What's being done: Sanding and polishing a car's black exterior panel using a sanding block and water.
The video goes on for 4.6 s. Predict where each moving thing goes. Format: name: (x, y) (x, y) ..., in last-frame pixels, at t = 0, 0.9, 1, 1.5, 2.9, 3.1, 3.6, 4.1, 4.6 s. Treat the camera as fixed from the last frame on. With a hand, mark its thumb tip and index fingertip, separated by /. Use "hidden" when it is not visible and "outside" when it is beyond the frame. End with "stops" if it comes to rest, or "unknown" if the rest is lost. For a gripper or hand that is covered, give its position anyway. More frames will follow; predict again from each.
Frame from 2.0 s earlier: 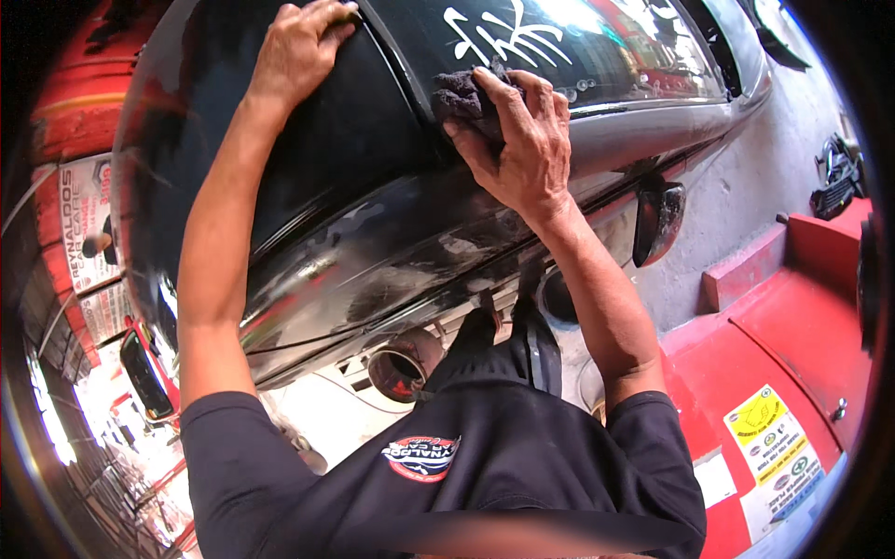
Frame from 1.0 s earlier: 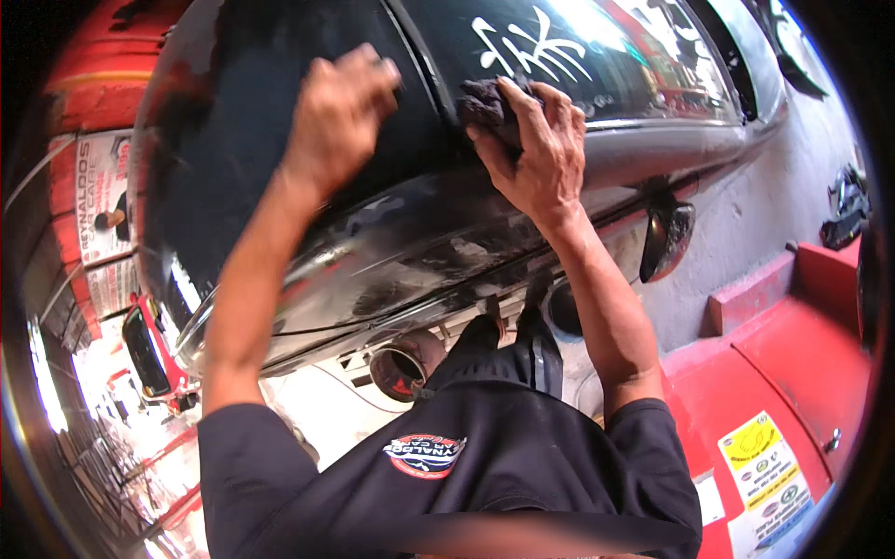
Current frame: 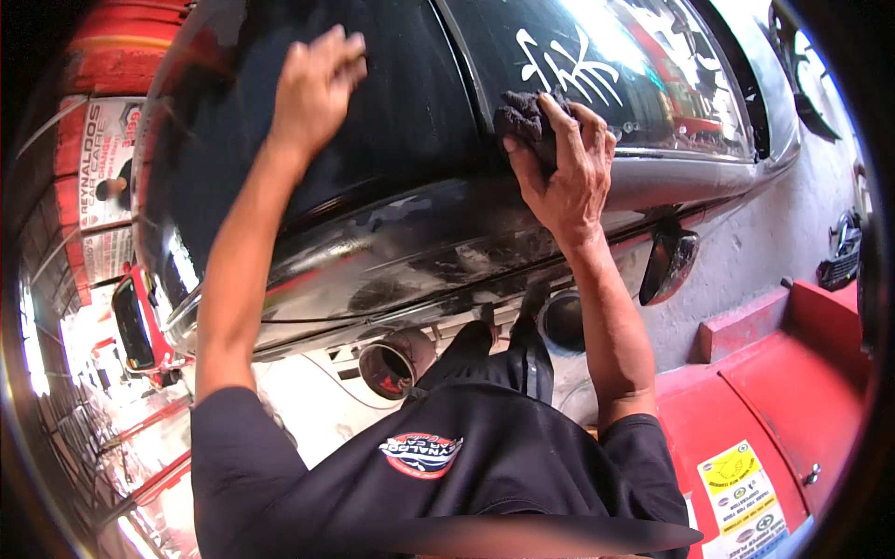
small dark sanding block: (355, 59) (327, 3) (341, 52) (345, 50) (230, 87) (208, 90) hidden hidden hidden
purple-grey rag: (524, 119) (521, 120) (531, 123) (533, 121) (585, 345) (573, 345) (570, 335) (548, 318) (562, 312)
left hand: (356, 72)/(359, 48) (327, 17)/(325, 2) (344, 49)/(345, 27) (343, 51)/(342, 34) (245, 93)/(241, 71) (219, 98)/(217, 74) (206, 79)/(192, 58) (358, 9)/outside outside
right hand: (514, 142)/(546, 96) (505, 144)/(535, 96) (517, 143)/(549, 98) (518, 142)/(550, 97) (579, 338)/(586, 342) (572, 341)/(576, 349) (564, 330)/(570, 329) (551, 317)/(552, 317) (565, 310)/(566, 311)

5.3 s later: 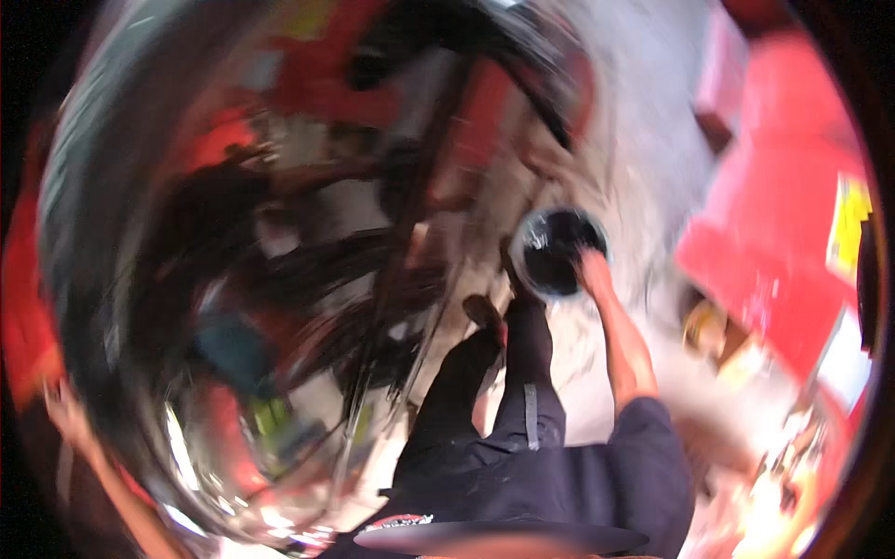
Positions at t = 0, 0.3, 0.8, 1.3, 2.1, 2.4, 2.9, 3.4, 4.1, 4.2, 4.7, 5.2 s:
small dark sanding block: hidden (67, 375) (64, 384) (61, 383) (62, 404) (59, 401) (53, 401) (57, 410) (47, 359) (37, 330) (61, 281) (57, 248)
purple-grey rag: (579, 261) (594, 319) hidden (53, 304) (61, 336) (70, 388) (46, 250) (87, 444) (76, 442) stops
left hand: (62, 384)/(47, 376) (68, 368)/(52, 366) (62, 373)/(50, 387) (62, 377)/(48, 381) (64, 398)/(52, 400) (60, 394)/(48, 395) (54, 399)/(45, 402) (53, 403)/(48, 407) (47, 354)/(38, 345) (40, 327)/(30, 315) (73, 298)/(57, 272) (63, 263)/(52, 237)
right hand: (573, 263)/(575, 259) (597, 324)/(600, 323) unknown

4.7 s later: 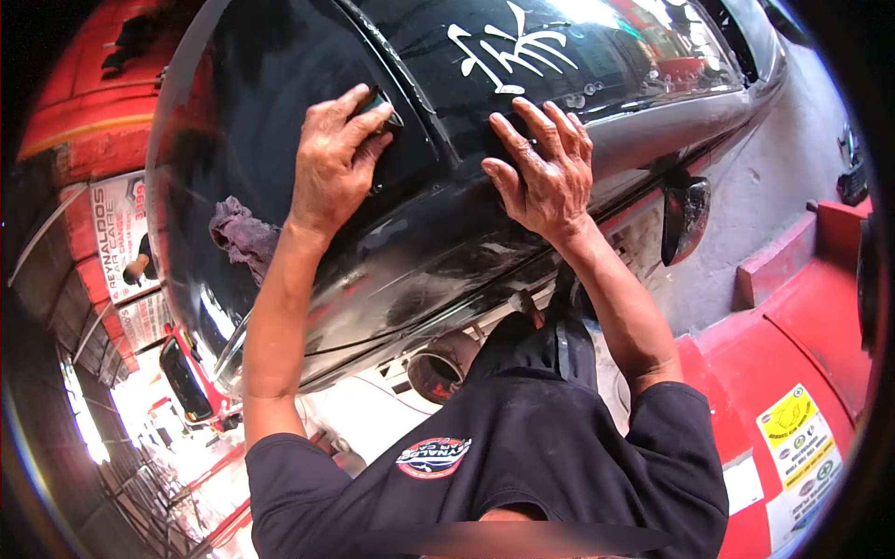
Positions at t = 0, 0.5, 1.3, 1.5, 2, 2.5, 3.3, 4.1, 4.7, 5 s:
small dark sanding block: (378, 110) (376, 77) (358, 65) (349, 49) (341, 48) (340, 48) (384, 76) (388, 73) (329, 33) (392, 87)
left hand: (377, 132)/(384, 102) (367, 91)/(382, 65) (360, 81)/(369, 57) (354, 62)/(354, 41) (348, 59)/(353, 36) (348, 63)/(354, 39) (372, 87)/(383, 63) (382, 87)/(388, 66) (339, 48)/(344, 29) (383, 101)/(392, 76)

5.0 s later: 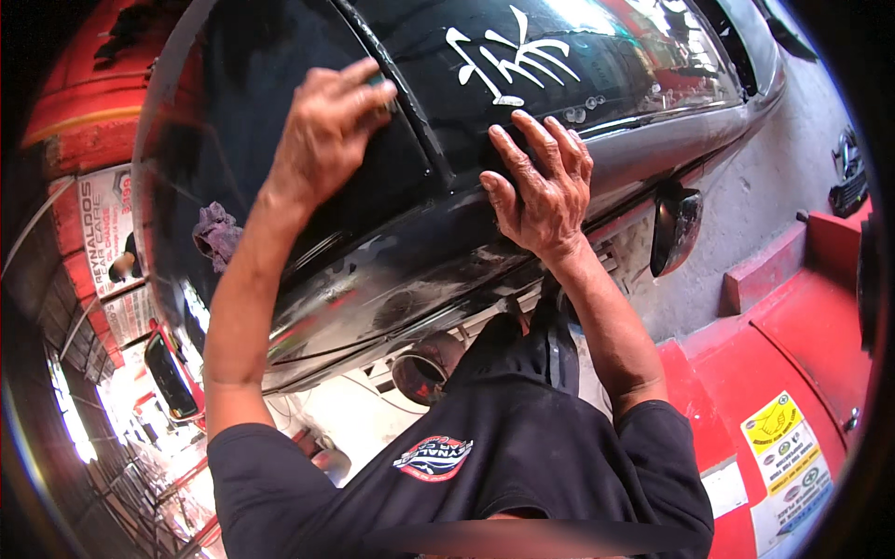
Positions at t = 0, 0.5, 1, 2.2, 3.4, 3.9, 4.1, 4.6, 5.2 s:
small dark sanding block: (383, 92) (321, 34) (321, 28) (312, 19) (348, 51) (297, 36) (370, 82) (347, 131) (340, 168)
left hand: (373, 107)/(384, 82) (334, 44)/(337, 28) (328, 44)/(336, 25) (315, 30)/(321, 11) (346, 67)/(350, 46) (312, 42)/(312, 23) (364, 108)/(367, 84) (348, 152)/(348, 124) (343, 176)/(337, 151)

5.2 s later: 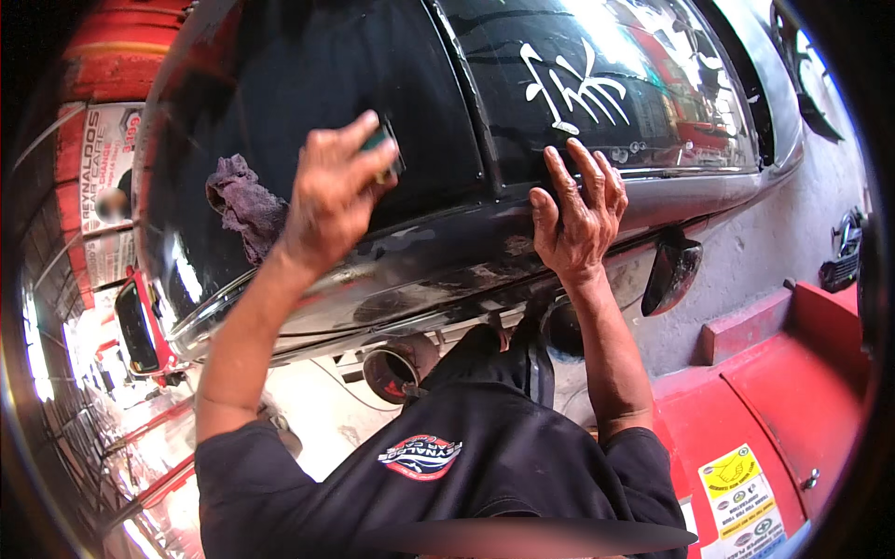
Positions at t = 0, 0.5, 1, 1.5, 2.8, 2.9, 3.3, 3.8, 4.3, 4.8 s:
small dark sanding block: (382, 150) (399, 105) (418, 14) outside (435, 55) (423, 80) (406, 113) (437, 168) (502, 170) (419, 75)
purple-grey rag: (246, 205) (246, 205) (246, 205) (246, 205) (246, 205) (246, 205) (246, 205) (333, 72) (377, 130) (264, 89)
left hand: (382, 159)/(384, 132) (396, 118)/(408, 90) (411, 20)/(422, 3) outside (435, 74)/(439, 51) (435, 94)/(432, 68) (393, 126)/(377, 100) (356, 39)/(337, 11) (368, 133)/(382, 110) (278, 65)/(257, 54)

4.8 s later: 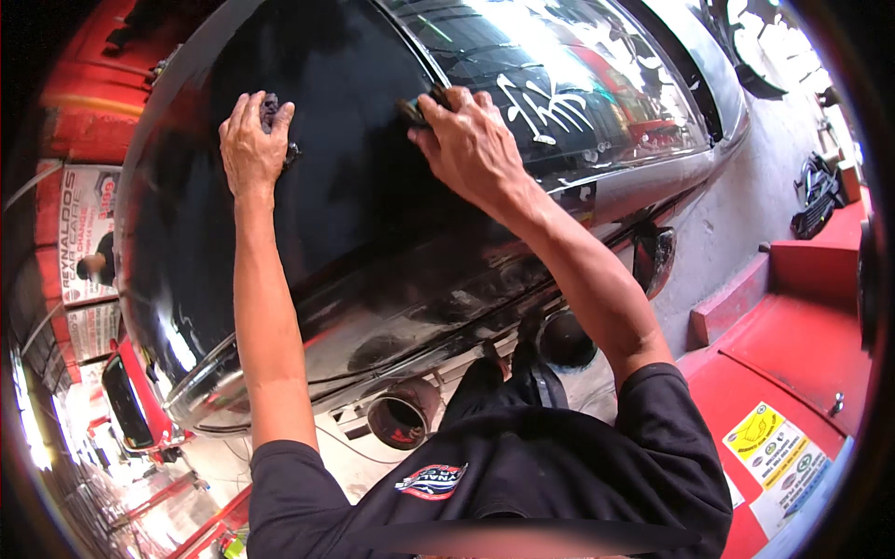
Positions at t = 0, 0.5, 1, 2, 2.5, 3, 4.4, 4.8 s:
small dark sanding block: (421, 106) (379, 51) outside outside outside (355, 19) outside (399, 68)
purple-grey rag: (274, 123) (271, 119) (269, 112) (277, 89) (259, 117) (264, 121) (281, 93) (267, 110)
left hand: (282, 103)/(260, 93) (285, 106)/(259, 95) (296, 106)/(268, 92) (302, 87)/(280, 74) (316, 59)/(295, 43) (282, 111)/(263, 100) (289, 106)/(269, 92) (283, 101)/(263, 90)
right hand: (419, 134)/(425, 102) (378, 67)/(387, 51) outside outside outside (348, 30)/(358, 23) outside (395, 73)/(405, 61)

